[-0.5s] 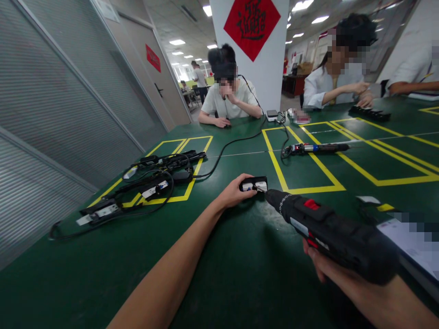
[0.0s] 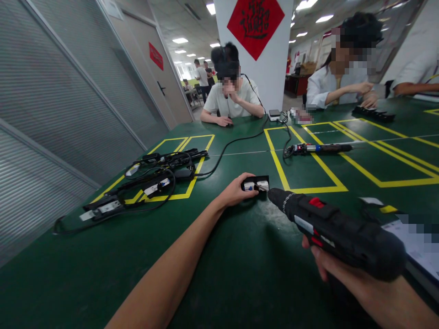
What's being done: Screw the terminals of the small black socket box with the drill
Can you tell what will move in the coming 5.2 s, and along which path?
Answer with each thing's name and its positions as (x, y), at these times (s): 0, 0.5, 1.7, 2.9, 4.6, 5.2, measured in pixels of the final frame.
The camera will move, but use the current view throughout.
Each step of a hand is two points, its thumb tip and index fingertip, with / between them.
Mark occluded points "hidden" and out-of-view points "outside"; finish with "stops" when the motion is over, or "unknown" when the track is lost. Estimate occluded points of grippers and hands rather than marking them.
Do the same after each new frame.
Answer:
right hand: (297, 243)/(306, 273) (297, 247)/(310, 274) (296, 243)/(309, 271) (298, 241)/(305, 267) (299, 244)/(303, 267) (300, 241)/(302, 260)

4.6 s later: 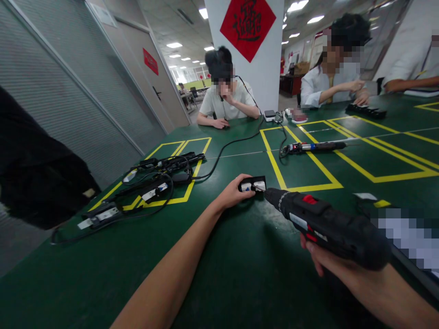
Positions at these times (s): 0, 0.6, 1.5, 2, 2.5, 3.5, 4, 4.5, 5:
right hand: (294, 241)/(298, 263) (294, 238)/(297, 257) (292, 244)/(303, 266) (294, 238)/(292, 249) (294, 241)/(296, 253) (293, 242)/(300, 264) (292, 242)/(300, 265) (293, 240)/(301, 263) (293, 240)/(298, 260)

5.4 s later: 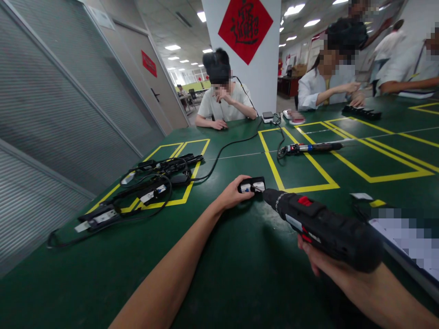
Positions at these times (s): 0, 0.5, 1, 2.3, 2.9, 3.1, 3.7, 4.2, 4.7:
right hand: (286, 244)/(298, 265) (290, 241)/(292, 254) (289, 239)/(294, 258) (291, 240)/(297, 259) (289, 237)/(295, 259) (290, 238)/(297, 263) (290, 240)/(298, 263) (291, 241)/(298, 266) (292, 239)/(291, 251)

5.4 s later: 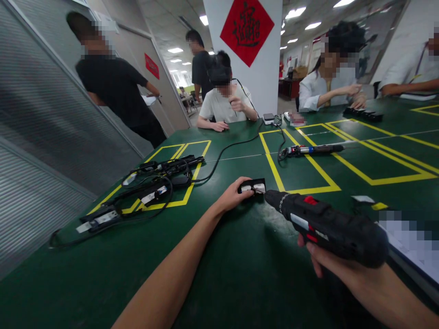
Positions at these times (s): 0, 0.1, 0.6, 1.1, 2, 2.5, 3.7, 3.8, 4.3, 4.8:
black and red cordless drill: (327, 227) (326, 226) (327, 226) (326, 225) (327, 226) (327, 226) (329, 225) (330, 226) (325, 235) (326, 236)
right hand: (293, 242)/(293, 255) (291, 244)/(297, 266) (294, 241)/(296, 263) (293, 242)/(290, 255) (293, 240)/(292, 252) (293, 239)/(296, 259) (296, 242)/(301, 267) (295, 245)/(304, 269) (292, 250)/(288, 251) (292, 253)/(288, 251)

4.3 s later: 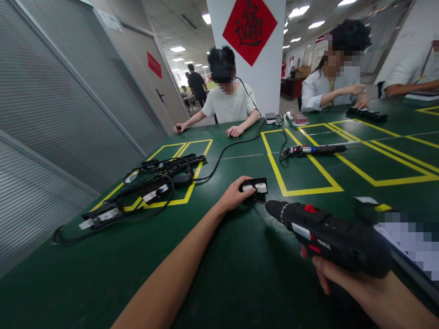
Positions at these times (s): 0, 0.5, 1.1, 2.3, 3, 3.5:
right hand: (295, 252)/(290, 252) (295, 254)/(290, 252) (299, 252)/(302, 265) (291, 251)/(289, 253) (283, 250)/(282, 250) (293, 250)/(307, 279)

